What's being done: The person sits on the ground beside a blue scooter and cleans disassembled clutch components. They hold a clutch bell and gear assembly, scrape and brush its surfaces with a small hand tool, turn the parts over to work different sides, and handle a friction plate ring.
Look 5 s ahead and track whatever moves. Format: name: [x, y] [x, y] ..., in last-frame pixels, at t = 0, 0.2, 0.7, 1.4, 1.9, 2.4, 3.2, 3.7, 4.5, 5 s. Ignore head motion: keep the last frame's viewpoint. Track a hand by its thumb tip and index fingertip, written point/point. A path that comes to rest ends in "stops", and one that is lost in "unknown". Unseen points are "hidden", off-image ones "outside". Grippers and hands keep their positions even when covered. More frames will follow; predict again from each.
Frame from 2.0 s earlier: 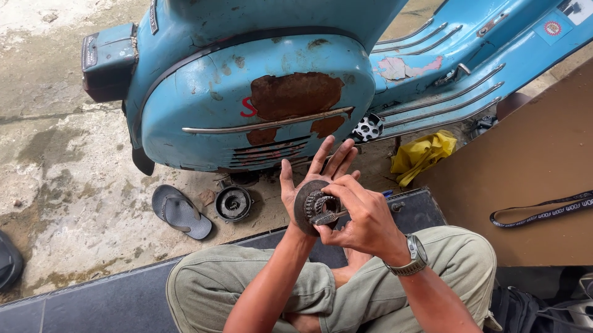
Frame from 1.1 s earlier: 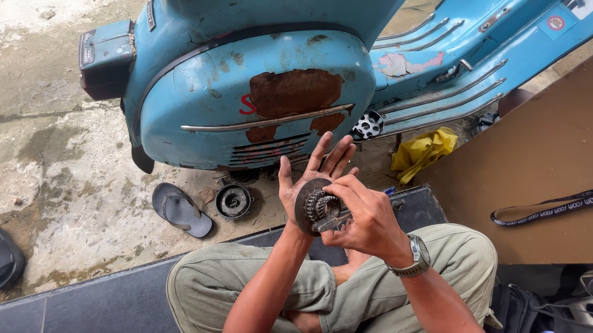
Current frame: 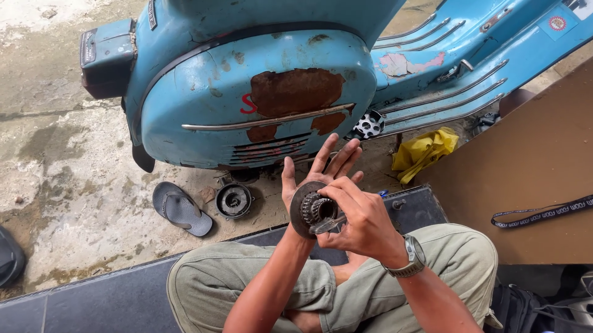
metal clutch gear with round plate: [314, 209] [310, 208] [312, 211] [316, 209] [336, 180] [319, 176] [309, 175] [306, 177] [318, 182] [324, 184]
small brush with blue handle: [344, 218] [342, 220] [343, 224] [345, 221] [365, 201] [386, 184] [392, 172] [382, 163] [359, 167] [366, 165]
left hand: [283, 159]/[335, 136] [280, 157]/[331, 134] [282, 158]/[334, 135] [287, 156]/[340, 133] [299, 162]/[349, 141] [281, 157]/[328, 137] [294, 168]/[315, 135] [268, 160]/[313, 135] [274, 162]/[328, 138] [285, 174]/[336, 142]
right hand: [315, 230]/[315, 191] [315, 232]/[315, 192] [311, 238]/[317, 192] [309, 236]/[322, 189] [323, 205]/[349, 166] [368, 187]/[368, 146] [376, 168]/[371, 138] [375, 168]/[372, 142] [367, 171]/[359, 165] [371, 168]/[363, 166]

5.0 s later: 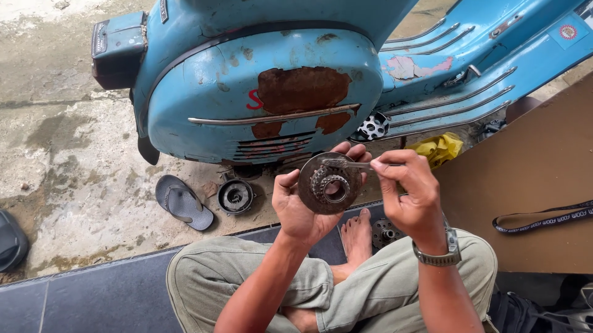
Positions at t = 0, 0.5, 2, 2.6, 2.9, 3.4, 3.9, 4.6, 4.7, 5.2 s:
metal clutch gear with round plate: [329, 183] [336, 181] [334, 182] [336, 182] [339, 185] [345, 184] [350, 190] [350, 194] [348, 196] [335, 190]
small brush with blue handle: [372, 166] [382, 163] [382, 163] [386, 161] [376, 165] [402, 155] [390, 166] [380, 174] [375, 175] [395, 166]
left hand: [290, 171]/[342, 142] [304, 163]/[339, 140] [303, 156]/[350, 143] [308, 165]/[355, 148] [313, 163]/[360, 153] [321, 159]/[363, 162] [322, 158]/[370, 170] [322, 161]/[372, 174] [320, 161]/[371, 177] [303, 153]/[359, 163]
right hand: [376, 170]/[369, 167] [387, 165]/[380, 164] [389, 165]/[382, 166] [393, 162]/[385, 165] [384, 166]/[375, 168] [406, 157]/[400, 160] [399, 164]/[391, 167] [393, 170]/[384, 175] [387, 171]/[378, 176] [401, 165]/[393, 167]

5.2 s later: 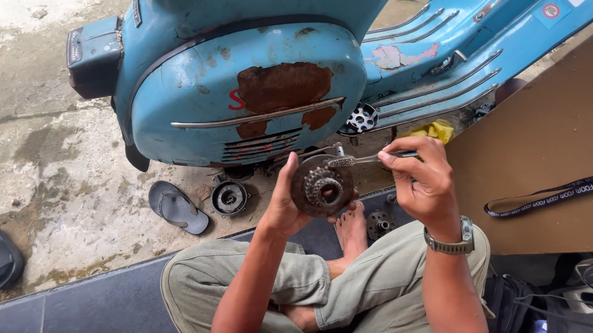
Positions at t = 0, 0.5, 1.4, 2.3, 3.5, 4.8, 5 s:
metal clutch gear with round plate: [322, 186] [300, 169] [296, 163] [296, 163] [297, 163] [303, 164] [311, 167]
small brush with blue handle: [379, 158] [371, 163] [364, 175] [359, 184] [350, 188] [357, 179] [356, 179]
left hand: [287, 151]/[345, 157] [258, 150]/[308, 130] [247, 154]/[296, 123] [254, 183]/[297, 124] [290, 197]/[278, 123] [303, 191]/[286, 131] [323, 198]/[293, 131]
right hand: [385, 157]/[377, 160] [379, 161]/[369, 165] [368, 171]/[355, 169] [360, 179]/[353, 179] [352, 181]/[344, 180] [354, 180]/[348, 174] [355, 181]/[349, 176]

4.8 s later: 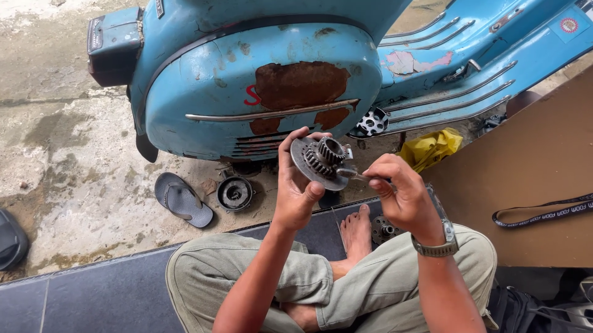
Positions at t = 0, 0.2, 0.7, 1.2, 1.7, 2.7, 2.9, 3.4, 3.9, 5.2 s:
metal clutch gear with round plate: [321, 162] [328, 165] [323, 163] [330, 165] [335, 165] [340, 163] [346, 165] [354, 173] [354, 172] [339, 162]
small brush with blue handle: [372, 179] [372, 180] [378, 177] [378, 183] [386, 179] [399, 167] [402, 166] [404, 166] [414, 159] [407, 169]
left hand: [321, 189]/[304, 128] [340, 196]/[311, 129] [339, 197]/[304, 126] [331, 198]/[308, 124] [307, 178]/[320, 123] [352, 189]/[329, 141] [357, 191]/[338, 149] [367, 197]/[359, 160] [369, 203]/[358, 157] [344, 182]/[328, 140]
right hand: [369, 181]/[364, 175] [371, 181]/[364, 176] [371, 179]/[363, 175] [373, 183]/[366, 178] [384, 178]/[380, 171] [394, 168]/[386, 160] [396, 167]/[388, 158] [400, 166]/[392, 157] [408, 160]/[402, 153] [396, 163]/[395, 158]

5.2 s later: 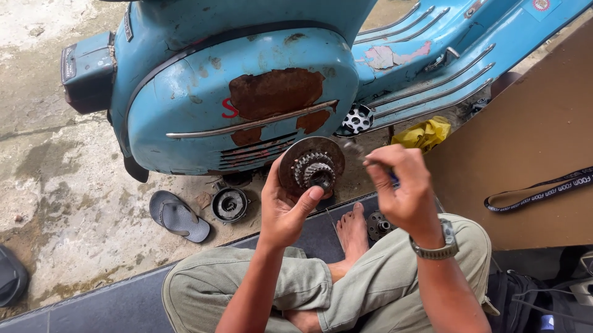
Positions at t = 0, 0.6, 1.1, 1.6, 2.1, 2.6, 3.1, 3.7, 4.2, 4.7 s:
metal clutch gear with round plate: [312, 167] [305, 163] [303, 162] [300, 167] [302, 164] [303, 164] [302, 163] [300, 161] [303, 168] [300, 163]
small brush with blue handle: [380, 167] [367, 166] [368, 177] [348, 183] [362, 188] [367, 186] [359, 201] [335, 210] [346, 205] [352, 198]
left hand: [318, 187]/[300, 147] [314, 182]/[291, 144] [311, 181]/[281, 144] [314, 186]/[272, 153] [307, 180]/[272, 153] [312, 181]/[276, 155] [312, 178]/[276, 139] [300, 175]/[271, 136] [312, 184]/[269, 147] [299, 177]/[267, 144]
right hand: [369, 162]/[367, 158] [359, 166]/[359, 162] [361, 170]/[360, 169] [342, 181]/[343, 177] [353, 175]/[356, 175] [355, 178]/[360, 181] [353, 191]/[356, 202] [330, 194]/[338, 208] [344, 186]/[350, 202] [351, 183]/[352, 203]

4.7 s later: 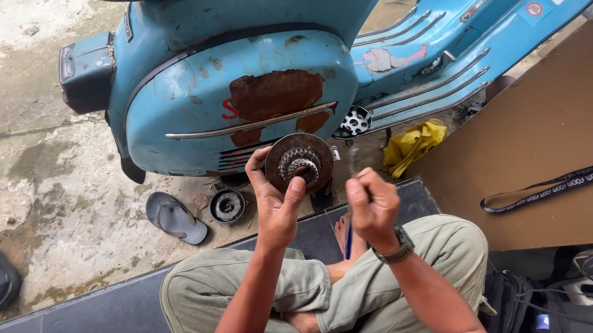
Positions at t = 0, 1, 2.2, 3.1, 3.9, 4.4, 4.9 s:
small brush with blue handle: [351, 199] [348, 209] [354, 199] [367, 196] [341, 205] [348, 208] [345, 215]
left hand: [298, 178]/[266, 146] [295, 179]/[271, 143] [299, 180]/[277, 143] [307, 189]/[280, 141] [305, 187]/[275, 151] [302, 188]/[280, 144] [295, 186]/[281, 140]
right hand: [350, 183]/[352, 204] [348, 190]/[350, 207] [357, 181]/[358, 200] [372, 179]/[370, 197] [344, 194]/[346, 209] [350, 194]/[352, 205] [346, 200]/[346, 214]

